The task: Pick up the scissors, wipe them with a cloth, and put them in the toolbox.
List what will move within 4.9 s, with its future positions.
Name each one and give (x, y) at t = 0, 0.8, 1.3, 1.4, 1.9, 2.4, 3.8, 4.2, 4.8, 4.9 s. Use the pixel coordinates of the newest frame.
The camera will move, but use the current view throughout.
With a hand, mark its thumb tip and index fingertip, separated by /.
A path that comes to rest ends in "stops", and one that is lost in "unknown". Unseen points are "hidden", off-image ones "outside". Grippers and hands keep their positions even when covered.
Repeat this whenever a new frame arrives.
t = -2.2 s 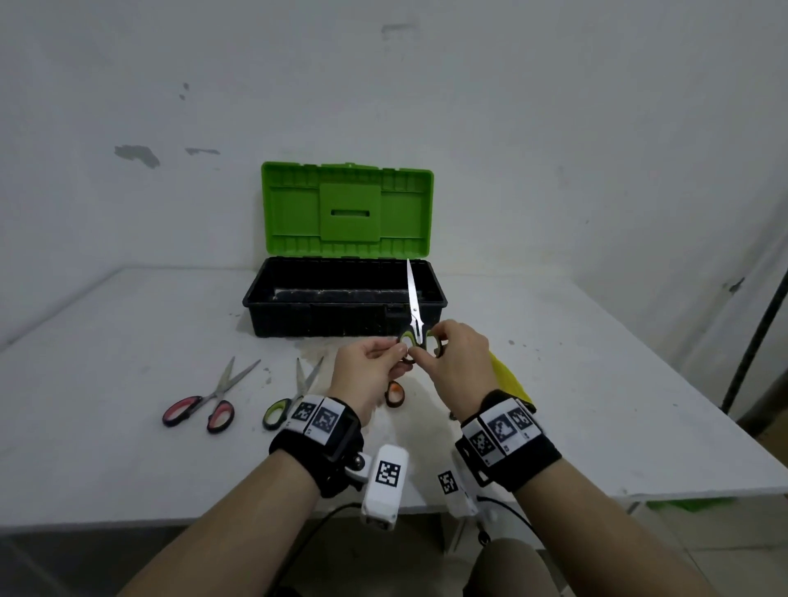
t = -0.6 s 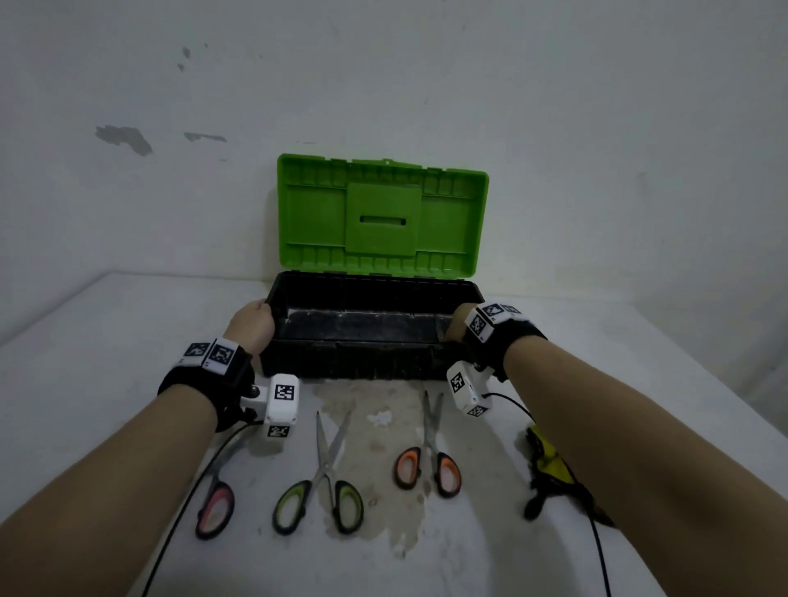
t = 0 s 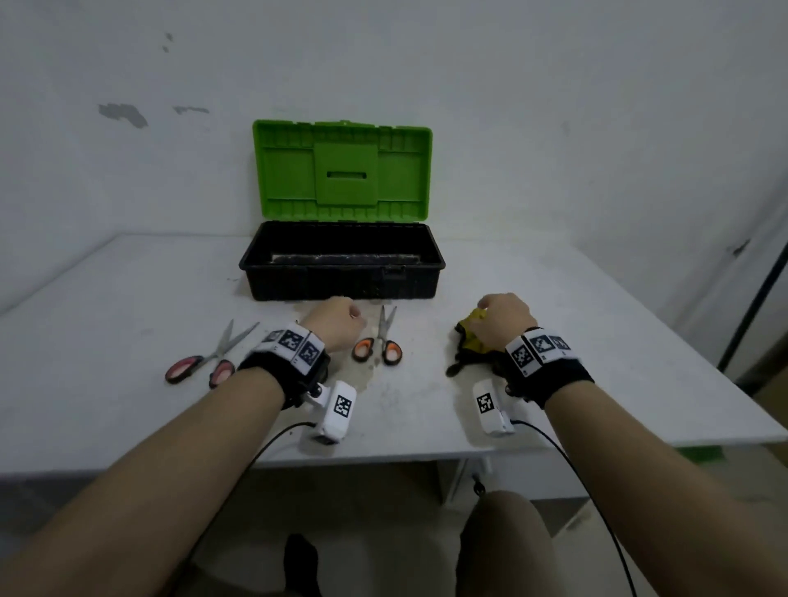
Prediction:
scissors with orange and black handles: (382, 337) (379, 330) (396, 358) (396, 356) (399, 354) (401, 355) (406, 357) (411, 355) (419, 357) (419, 356)
yellow cloth with black trim: (472, 337) (477, 334) (460, 358) (460, 355) (459, 369) (446, 380) (440, 379) (437, 378) (447, 379) (447, 380)
left hand: (364, 316)/(361, 322) (366, 338)/(370, 336) (405, 375)/(391, 376) (406, 374)/(392, 375) (410, 372)/(395, 374) (404, 351)/(401, 370) (415, 359)/(403, 371) (420, 358)/(407, 372) (428, 361)/(416, 375) (429, 361)/(417, 376)
right hand: (474, 320)/(482, 310) (480, 331)/(492, 335) (459, 340)/(461, 346) (464, 336)/(471, 348) (454, 350)/(462, 325) (446, 341)/(443, 339) (424, 356)/(432, 334) (421, 352)/(424, 332) (440, 348)/(442, 336) (439, 349)/(439, 336)

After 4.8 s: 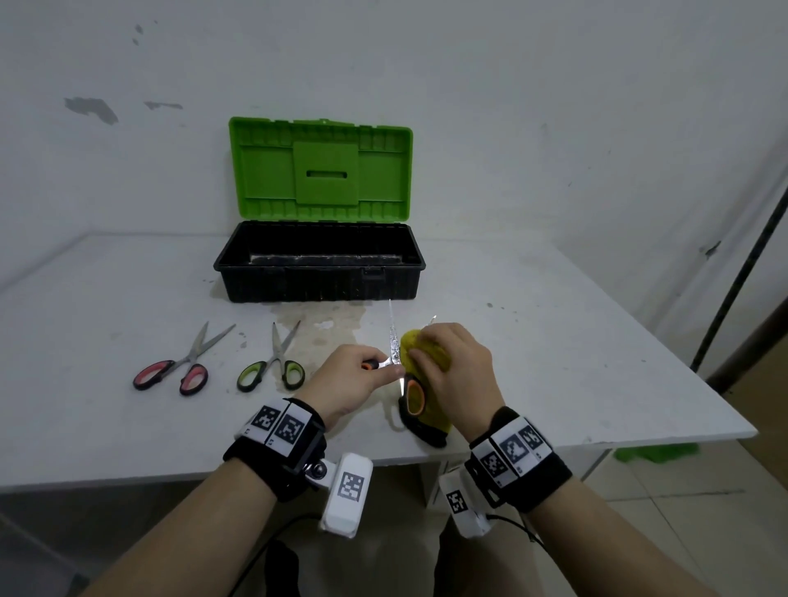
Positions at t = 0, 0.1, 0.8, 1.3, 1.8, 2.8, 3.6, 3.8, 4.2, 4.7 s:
scissors with orange and black handles: (396, 359) (396, 359) (399, 360) (395, 354) (398, 359) (386, 357) (384, 374) (384, 372) (392, 370) (397, 381)
yellow cloth with black trim: (425, 382) (425, 382) (430, 378) (460, 355) (434, 379) (474, 350) (415, 394) (418, 392) (426, 384) (442, 375)
left hand: (405, 364)/(392, 378) (406, 364)/(393, 379) (408, 364)/(396, 378) (401, 358)/(391, 371) (404, 366)/(390, 380) (393, 364)/(379, 375) (391, 382)/(380, 381) (395, 382)/(381, 379) (401, 374)/(384, 388) (401, 384)/(391, 396)
right hand: (416, 350)/(418, 338) (416, 352)/(415, 338) (424, 349)/(423, 341) (457, 322)/(458, 315) (437, 331)/(436, 323) (479, 315)/(482, 300) (394, 376)/(389, 363) (403, 366)/(395, 356) (416, 364)/(410, 352) (434, 326)/(431, 319)

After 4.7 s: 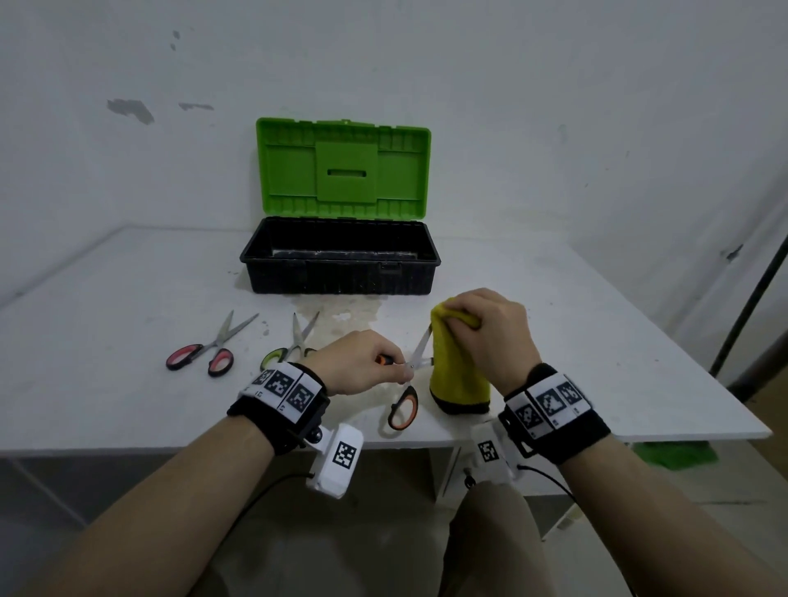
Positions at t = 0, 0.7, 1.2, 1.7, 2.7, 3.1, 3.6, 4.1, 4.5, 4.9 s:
scissors with orange and black handles: (411, 368) (413, 374) (416, 371) (411, 359) (415, 356) (411, 351) (405, 333) (405, 324) (401, 338) (403, 346)
yellow cloth with black trim: (454, 363) (456, 374) (451, 375) (447, 392) (452, 391) (451, 398) (459, 377) (452, 381) (450, 386) (446, 388)
left hand: (415, 371)/(405, 382) (415, 378)/(409, 390) (419, 376)/(409, 385) (386, 351)/(393, 353) (395, 345)/(400, 349) (391, 346)/(395, 349) (407, 335)/(408, 345) (391, 320)/(409, 329) (393, 337)/(402, 332) (403, 341)/(402, 343)
right hand: (449, 317)/(445, 310) (449, 328)/(445, 322) (437, 336)/(432, 330) (433, 350)/(427, 344) (438, 351)/(431, 344) (432, 359)/(426, 351) (450, 336)/(447, 328) (441, 340)/(437, 333) (438, 343)/(435, 337) (433, 347)/(429, 340)

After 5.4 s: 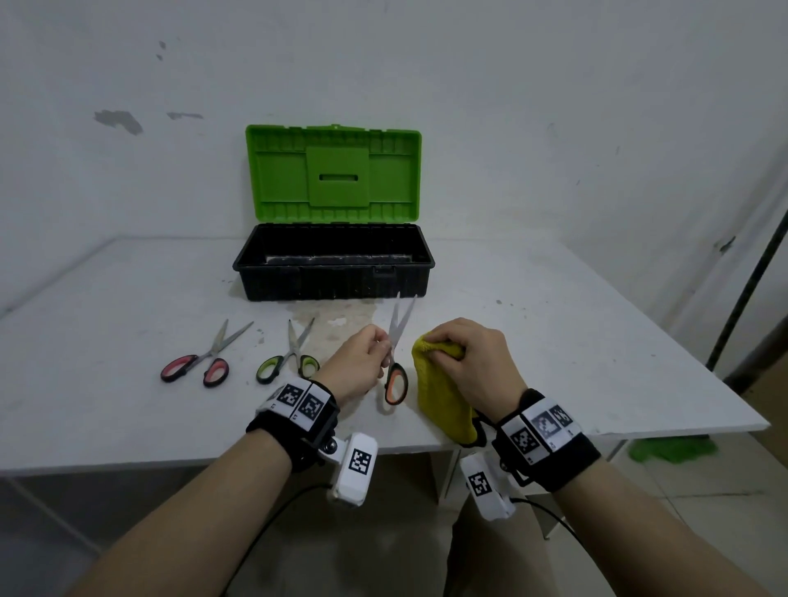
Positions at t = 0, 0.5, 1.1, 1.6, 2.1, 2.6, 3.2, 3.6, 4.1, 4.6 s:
scissors with orange and black handles: (393, 347) (392, 349) (394, 351) (402, 354) (406, 355) (402, 353) (400, 357) (403, 364) (406, 368) (401, 374)
yellow cloth with black trim: (443, 390) (447, 386) (445, 383) (439, 383) (442, 391) (441, 378) (441, 350) (463, 364) (443, 390) (440, 410)
left hand: (387, 339)/(393, 349) (394, 350)/(393, 354) (397, 351)/(389, 360) (406, 356)/(394, 365) (408, 358)/(400, 367) (405, 354)/(397, 364) (401, 357)/(393, 367) (404, 368)/(395, 376) stops
right hand: (429, 350)/(426, 341) (433, 344)/(429, 334) (433, 348)/(427, 327) (425, 348)/(418, 340) (422, 356)/(417, 347) (424, 343)/(422, 336) (439, 338)/(436, 329) (465, 322)/(461, 314) (438, 345)/(434, 336) (414, 377)/(407, 368)

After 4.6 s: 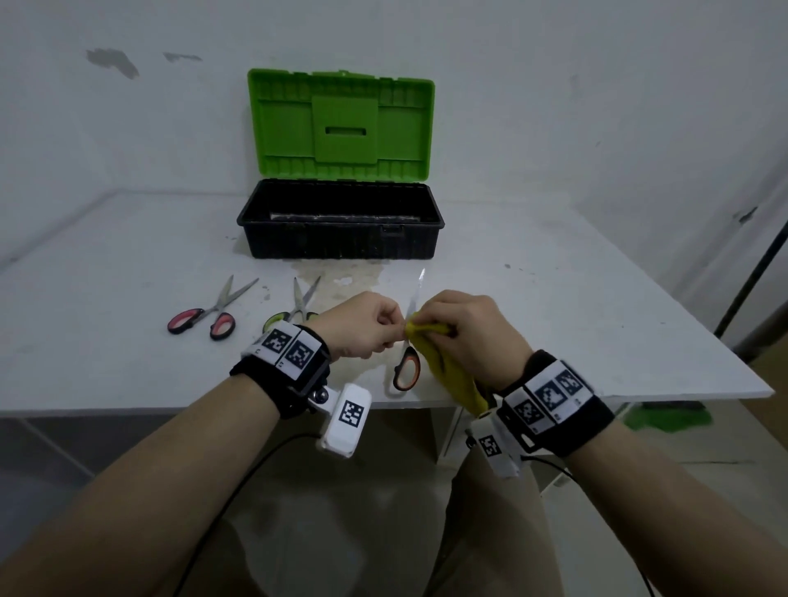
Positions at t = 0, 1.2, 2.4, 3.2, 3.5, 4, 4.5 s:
yellow cloth with black trim: (447, 367) (459, 347) (455, 351) (448, 378) (447, 366) (451, 359) (445, 356)
left hand: (410, 330)/(402, 337) (417, 343)/(405, 350) (409, 332)/(409, 346) (385, 337)/(410, 337) (392, 317)/(405, 300) (400, 314)/(412, 314) (391, 308)/(401, 309)
right hand: (421, 334)/(415, 325) (442, 312)/(438, 305) (439, 311)/(437, 305) (424, 341)/(416, 337) (430, 330)/(422, 321) (442, 310)/(436, 306) (433, 308)/(428, 306)

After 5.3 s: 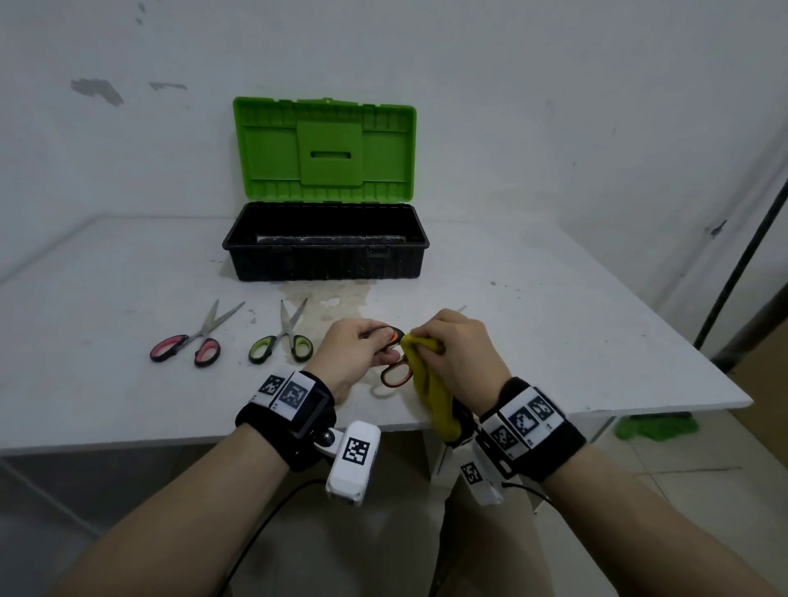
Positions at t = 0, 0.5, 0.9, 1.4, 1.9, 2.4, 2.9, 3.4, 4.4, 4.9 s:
scissors with orange and black handles: (404, 343) (410, 335) (408, 330) (414, 330) (413, 295) (415, 295) (420, 274) (394, 272) (378, 202) (349, 241)
yellow cloth with black trim: (433, 386) (437, 382) (435, 383) (441, 369) (477, 332) (462, 333) (477, 317) stops
left hand: (388, 332)/(397, 335) (383, 325)/(392, 326) (380, 321)/(387, 322) (381, 324)/(390, 324) (382, 295)/(391, 294) (383, 297)/(393, 295) (392, 288)/(397, 284) (381, 303)/(379, 298) (238, 205)/(233, 209) (240, 226)/(237, 232)
right hand: (417, 346)/(410, 339) (427, 337)/(420, 332) (422, 341)/(415, 334) (439, 323)/(434, 316) (485, 287)/(484, 285) (455, 304)/(463, 294) (419, 299)/(419, 309) (410, 288)/(410, 290) (370, 207)/(395, 222) (348, 240)/(363, 237)

